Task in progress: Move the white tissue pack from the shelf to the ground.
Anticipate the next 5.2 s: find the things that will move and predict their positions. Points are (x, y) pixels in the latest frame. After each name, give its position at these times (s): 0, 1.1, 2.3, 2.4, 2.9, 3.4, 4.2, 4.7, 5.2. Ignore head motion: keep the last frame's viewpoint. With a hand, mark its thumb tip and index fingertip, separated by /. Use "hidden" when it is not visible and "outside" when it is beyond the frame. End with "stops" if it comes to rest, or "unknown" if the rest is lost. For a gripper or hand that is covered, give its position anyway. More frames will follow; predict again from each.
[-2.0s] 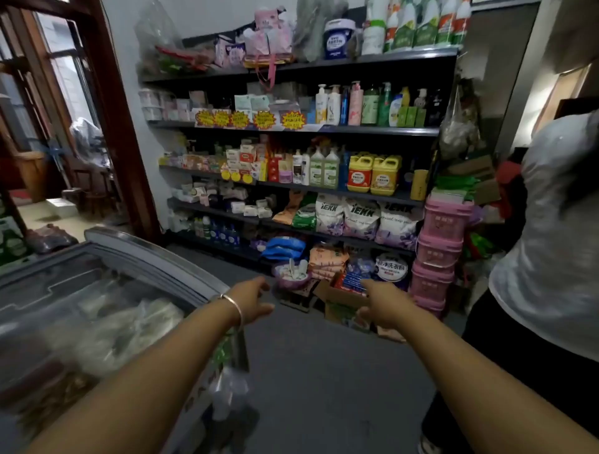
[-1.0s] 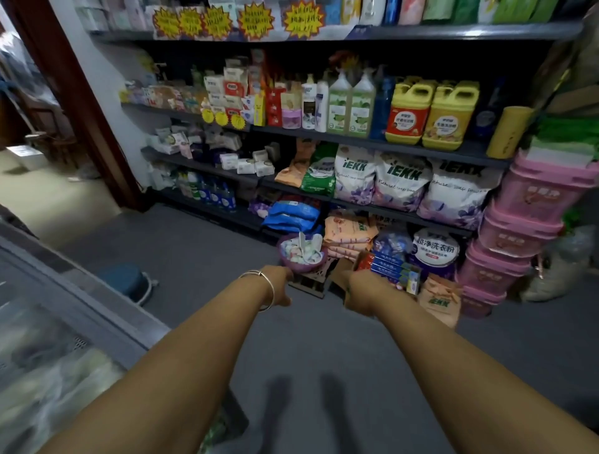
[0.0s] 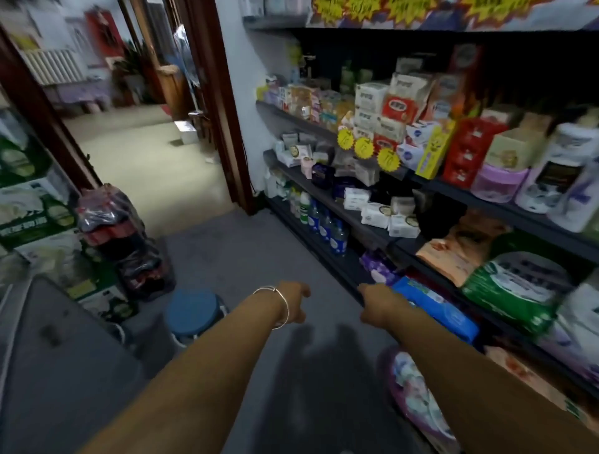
white tissue pack with gold emblem: (300, 153) (300, 153) (300, 151) (302, 152) (303, 142) (294, 143) (312, 148) (316, 153) (315, 173)
left hand: (302, 317)/(305, 291) (275, 171)/(283, 168) (287, 162)/(293, 157) (290, 163)/(296, 159) (304, 169)/(310, 157) (299, 169)/(304, 159) (309, 167)/(313, 157) (311, 172)/(315, 163) (309, 194)/(316, 183)
right hand: (368, 311)/(362, 294) (296, 177)/(300, 175) (300, 157)/(309, 141) (301, 155)/(311, 144) (304, 144)/(311, 134) (298, 147)/(302, 137) (314, 150)/(319, 141) (318, 155)/(323, 147) (316, 177)/(323, 170)

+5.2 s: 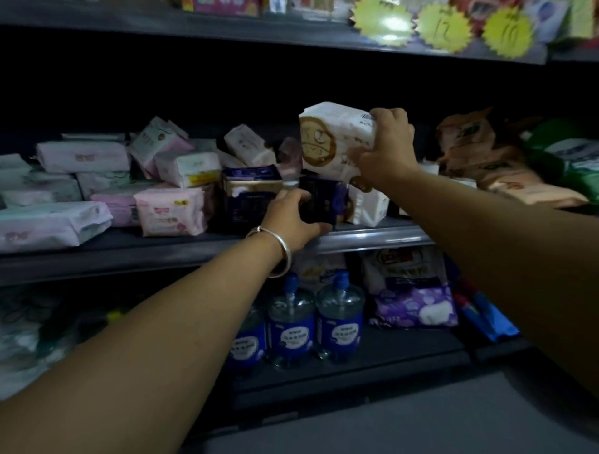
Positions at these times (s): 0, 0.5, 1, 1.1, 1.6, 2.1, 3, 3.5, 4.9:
white tissue pack with gold emblem: (337, 140) (419, 156) (418, 154) (418, 157) (428, 159) (299, 217) (127, 313) (74, 324) (73, 391)
white tissue pack with gold emblem: (367, 206) (378, 195) (378, 194) (379, 194) (366, 204) (258, 274) (100, 374) (49, 387) outside
left hand: (331, 223)/(309, 193) (397, 214)/(370, 184) (383, 202)/(364, 182) (383, 202)/(365, 182) (374, 214)/(346, 186) (246, 295)/(239, 254) (99, 379)/(80, 346) (24, 358)/(7, 368) outside
right hand: (353, 145)/(369, 113) (429, 162)/(444, 132) (425, 161)/(440, 135) (425, 162)/(440, 138) (432, 162)/(445, 136) (310, 215)/(321, 187) (144, 310)/(165, 281) (91, 318)/(110, 292) (89, 387)/(109, 348)

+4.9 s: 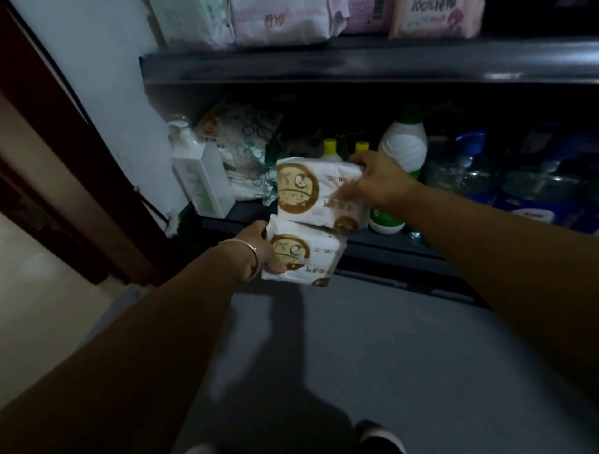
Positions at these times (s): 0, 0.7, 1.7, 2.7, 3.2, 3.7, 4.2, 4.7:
white tissue pack with gold emblem: (320, 193) (397, 260) outside (573, 338) (581, 340) stops
white tissue pack with gold emblem: (305, 253) (360, 297) (502, 327) (494, 317) (500, 315) stops
left hand: (291, 275)/(281, 239) (338, 309)/(344, 279) (488, 338)/(473, 303) (479, 318)/(468, 301) (516, 278)/(513, 265) (524, 150)/(526, 131) outside outside
right hand: (333, 194)/(343, 165) (413, 263)/(414, 242) outside outside outside (584, 132)/(578, 109) outside outside

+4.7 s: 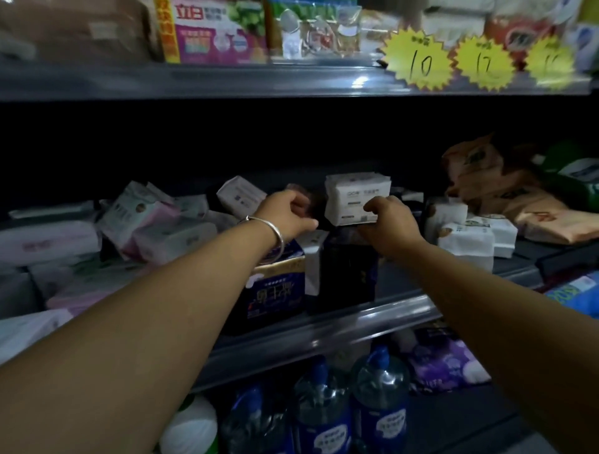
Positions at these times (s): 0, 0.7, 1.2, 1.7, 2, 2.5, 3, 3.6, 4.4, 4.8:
white tissue pack with gold emblem: (357, 198) (351, 198) (347, 192) (362, 187) (376, 162) (485, 200) outside outside outside outside
white tissue pack with gold emblem: (312, 260) (312, 260) (309, 262) (312, 244) (315, 199) (373, 223) outside outside outside outside
left hand: (319, 223)/(308, 204) (323, 226)/(311, 204) (322, 244)/(309, 232) (319, 230)/(307, 216) (319, 185)/(297, 154) (363, 198)/(336, 156) outside/(409, 382) outside outside outside
right hand: (359, 223)/(368, 200) (348, 204)/(385, 162) (344, 199)/(367, 169) (359, 195)/(381, 167) (364, 172)/(397, 145) (457, 200)/(494, 166) (552, 426)/(554, 366) outside outside outside

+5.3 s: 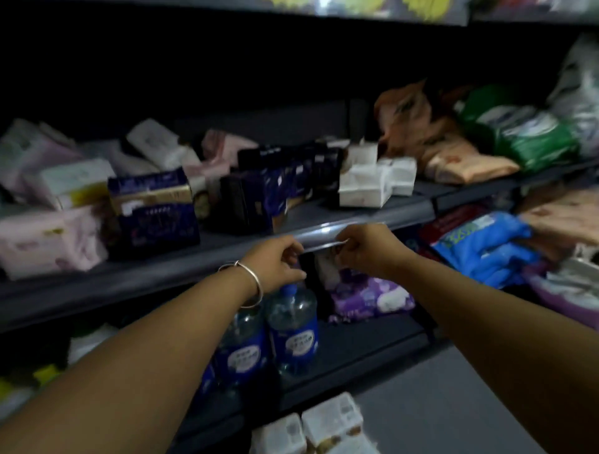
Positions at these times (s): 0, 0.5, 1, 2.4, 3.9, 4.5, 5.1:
white tissue pack with gold emblem: (365, 185) (365, 185) (369, 187) (378, 182) (291, 435) (282, 435) (278, 436)
white tissue pack with gold emblem: (402, 175) (402, 175) (398, 174) (416, 144) (330, 416) stops
left hand: (305, 275)/(302, 254) (359, 190)/(349, 174) (399, 165)/(360, 155) (372, 207)/(362, 160) outside/(286, 404) outside/(287, 430) (268, 317)/(265, 301)
right hand: (340, 256)/(338, 244) (377, 198)/(400, 174) (398, 158)/(409, 151) (421, 159)/(430, 129) (349, 422)/(327, 385) (350, 420)/(332, 382) (307, 300)/(294, 287)

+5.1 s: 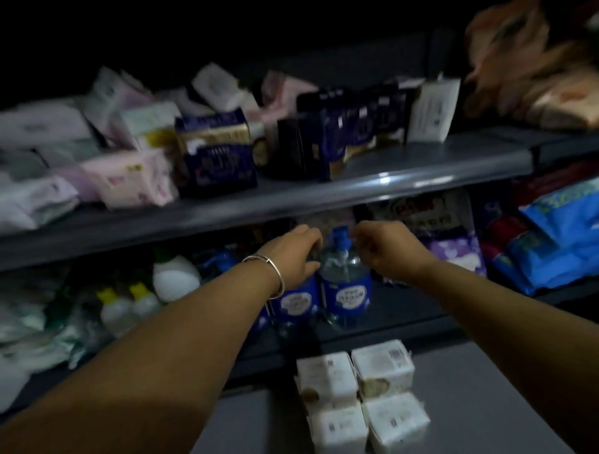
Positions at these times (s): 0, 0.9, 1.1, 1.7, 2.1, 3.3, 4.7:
white tissue pack with gold emblem: (225, 90) (220, 89) (225, 93) (238, 83) (248, 69) (274, 38) (396, 405)
white tissue pack with gold emblem: hidden (215, 128) (215, 128) (215, 134) (223, 131) (138, 26) (336, 415)
left hand: (321, 264)/(319, 248) (202, 90)/(209, 80) (201, 96)/(206, 82) (218, 106)/(208, 97) (229, 107)/(217, 100) (192, 55)/outside (361, 430)/(360, 383)
right hand: (362, 252)/(349, 238) (234, 99)/(250, 87) (224, 107)/(238, 78) (239, 89)/(253, 71) (259, 85)/(264, 51) (292, 58)/outside (418, 417)/(409, 371)

